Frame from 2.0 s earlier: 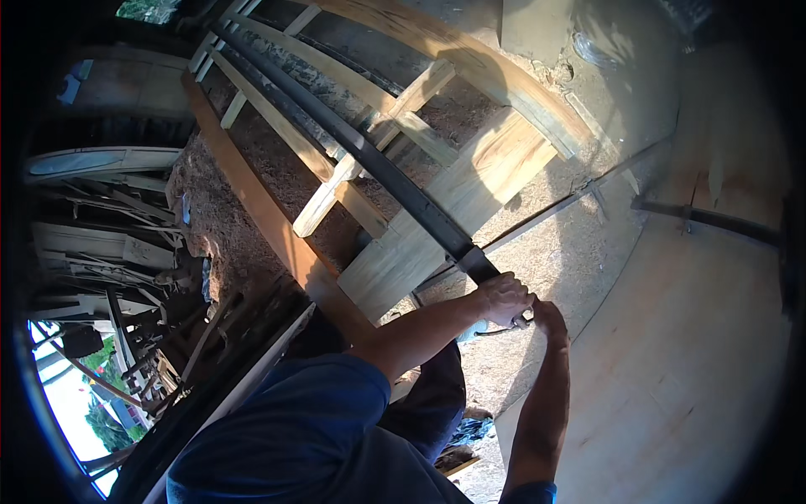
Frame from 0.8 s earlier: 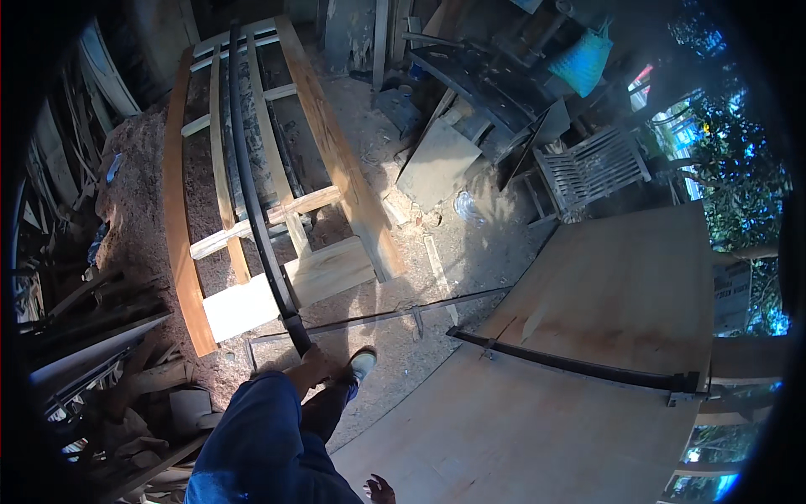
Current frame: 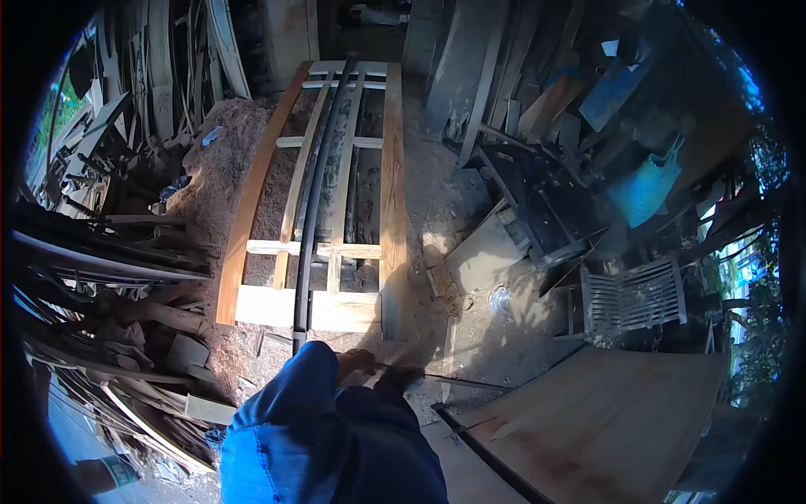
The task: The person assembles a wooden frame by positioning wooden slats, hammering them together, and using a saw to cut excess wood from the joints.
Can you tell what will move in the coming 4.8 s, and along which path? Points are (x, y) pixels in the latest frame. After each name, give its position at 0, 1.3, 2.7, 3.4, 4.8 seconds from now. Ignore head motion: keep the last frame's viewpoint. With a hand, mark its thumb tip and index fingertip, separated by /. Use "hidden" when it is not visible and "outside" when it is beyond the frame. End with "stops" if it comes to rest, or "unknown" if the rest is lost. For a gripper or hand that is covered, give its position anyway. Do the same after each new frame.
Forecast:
small sledgehammer with wooden handle: hidden hidden (473, 139) (443, 78) (388, 53)
left hand: (375, 374)/(369, 370) (382, 245)/(381, 257) (369, 162)/(367, 173) (384, 95)/(383, 103) (369, 95)/(382, 103)
right hand: (440, 450)/(436, 448) (513, 147)/(513, 153) (467, 140)/(471, 141) (446, 79)/(447, 80) (388, 54)/(390, 54)

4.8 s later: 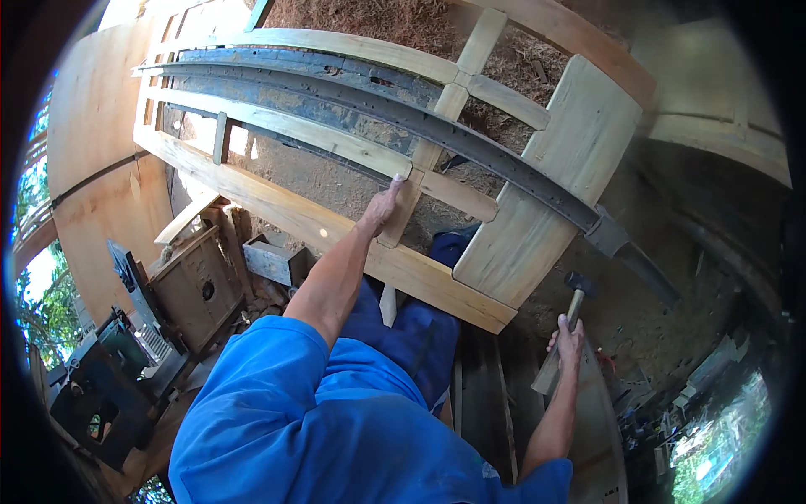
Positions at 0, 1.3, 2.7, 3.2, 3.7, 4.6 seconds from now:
small sledgehammer with wooden handle: (569, 320) (420, 204) (421, 210) (427, 214) (411, 204) (545, 338)
left hand: (397, 176)/(397, 204) (383, 189)/(403, 217) (396, 141)/(388, 129) (395, 141)/(388, 127) stops
right hand: (562, 317)/(565, 321) (425, 224)/(435, 205) (420, 224)/(439, 215) (427, 230)/(446, 219) (410, 218)/(431, 211) (542, 332)/(545, 337)

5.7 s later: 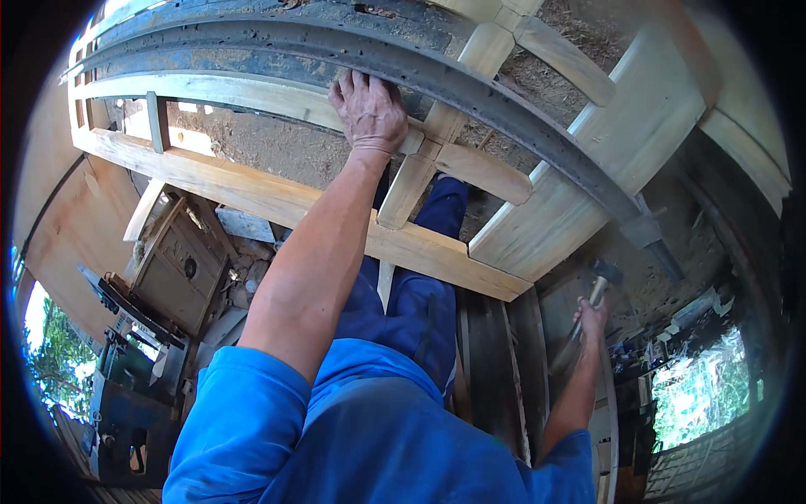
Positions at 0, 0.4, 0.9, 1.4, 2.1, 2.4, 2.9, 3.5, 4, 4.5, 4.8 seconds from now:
small sledgehammer with wooden handle: (592, 302) (579, 285) (513, 284) (506, 275) (519, 283) stops
wooden door frame with slats: (264, 50) (264, 50) (264, 50) (264, 50) (283, 19) (255, 22) (227, 25) (228, 22) (221, 18) (200, 28) (249, 29)
left hand: (392, 82)/(378, 64) (389, 82)/(375, 67) (388, 79)/(373, 60) (362, 111)/(359, 98) (411, 164)/(387, 169) (420, 170)/(397, 176) (431, 173)/(408, 178) (417, 150)/(431, 159) (378, 178)/(370, 171) (353, 194)/(330, 195) (347, 192)/(328, 195)
right hand: (582, 298)/(589, 295) (565, 284)/(576, 279) (503, 272)/(512, 275) (524, 272)/(539, 274) (580, 200)/(584, 190) (587, 204)/(588, 196) (595, 207)/(591, 204) (587, 234)/(599, 233) (571, 265)/(583, 262) (609, 212)/(598, 211) (597, 194)/(594, 194)

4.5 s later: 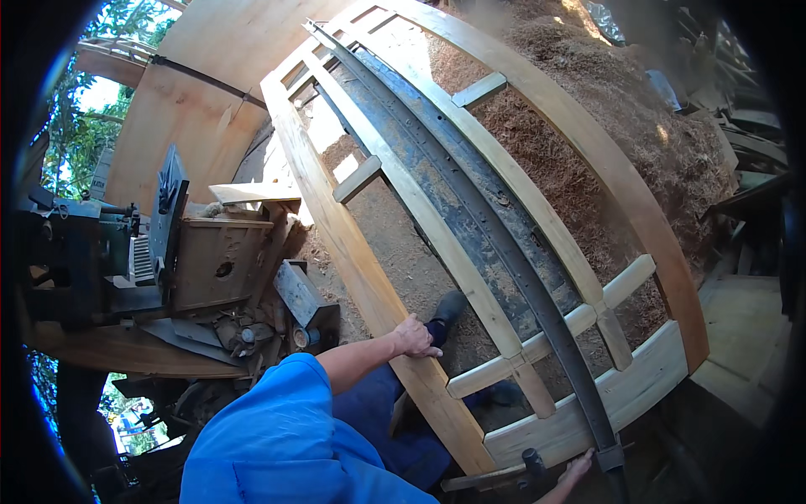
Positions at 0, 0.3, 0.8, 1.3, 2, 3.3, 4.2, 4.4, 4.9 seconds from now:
wooden door frame with slats: (443, 154) (465, 188) (469, 178) (474, 177) (474, 200) (463, 158) (462, 164) (475, 158) (464, 155)
left hand: (445, 355)/(423, 344) (439, 351)/(419, 342) (447, 323)/(437, 323) (451, 262)/(478, 267) (446, 260)/(468, 270) (488, 393)/(468, 379) (447, 384)/(429, 370) (449, 381)/(434, 367) (443, 369)/(442, 351)
right hand: (596, 450)/(586, 450) (594, 434)/(590, 436) (593, 441)/(590, 443) (590, 451)/(581, 452) (576, 449)/(563, 458) (583, 448)/(572, 451) (579, 456)/(568, 459) (578, 459)/(572, 457) (574, 453)/(571, 450)

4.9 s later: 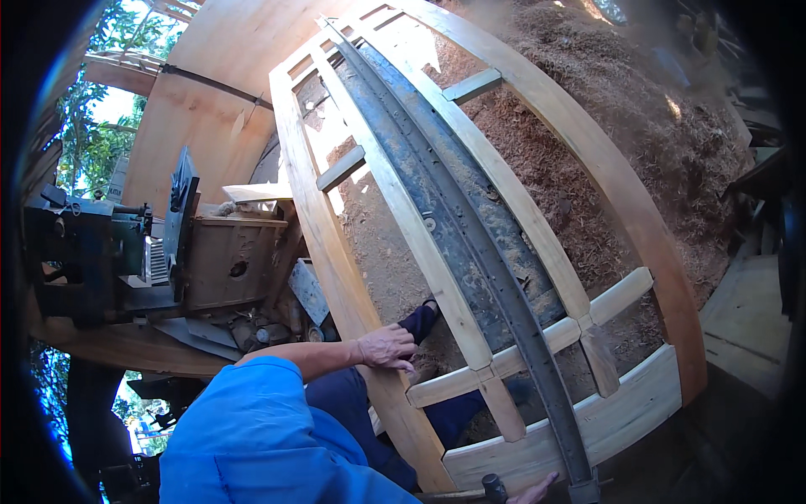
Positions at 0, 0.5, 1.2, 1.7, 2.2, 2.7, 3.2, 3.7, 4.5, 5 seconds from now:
wooden door frame with slats: (428, 149) (434, 150) (438, 144) (432, 153) (436, 150) (426, 150) (462, 156) (438, 125) stops
left hand: (409, 371)/(412, 352) (358, 186)/(340, 179) (352, 186)/(334, 173) (360, 186)/(339, 177) (359, 183)/(339, 173) (356, 186)/(337, 177) (368, 192)/(354, 183) (367, 192)/(356, 182) (379, 209)/(370, 193) (367, 207)/(360, 190)
right hand: (550, 475)/(551, 471) (548, 459)/(547, 459) (555, 449)/(553, 452) (554, 457)/(549, 462) (558, 481)/(551, 483) (563, 482)/(555, 482) (627, 372)/(634, 371) (494, 199)/(520, 187) (518, 89)/(543, 101) (499, 102)/(523, 114)

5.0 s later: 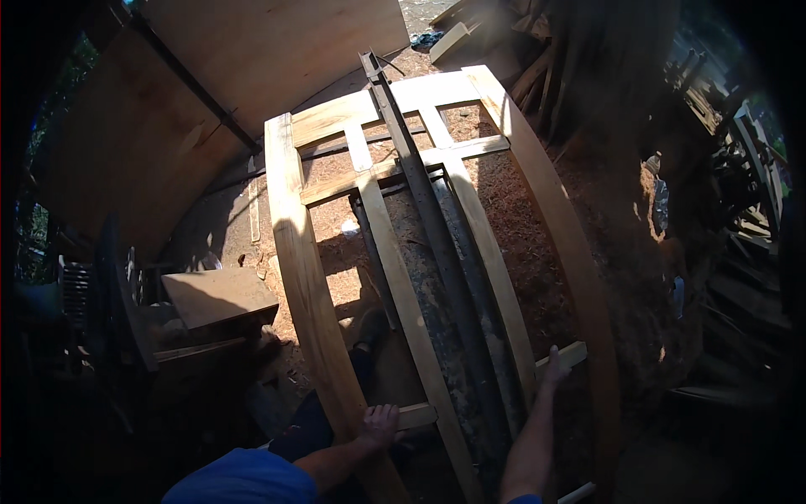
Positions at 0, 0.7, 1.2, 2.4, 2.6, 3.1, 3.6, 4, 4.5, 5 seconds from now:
wooden door frame with slats: (460, 309) (443, 287) (428, 287) (511, 463) stops
left hand: (406, 432)/(397, 409) (356, 190)/(341, 197) (350, 192)/(330, 198) outside outside outside outside outside outside outside
right hand: (555, 350)/(562, 356) (553, 364)/(561, 370) (548, 375)/(550, 383) outside outside outside outside outside outside outside

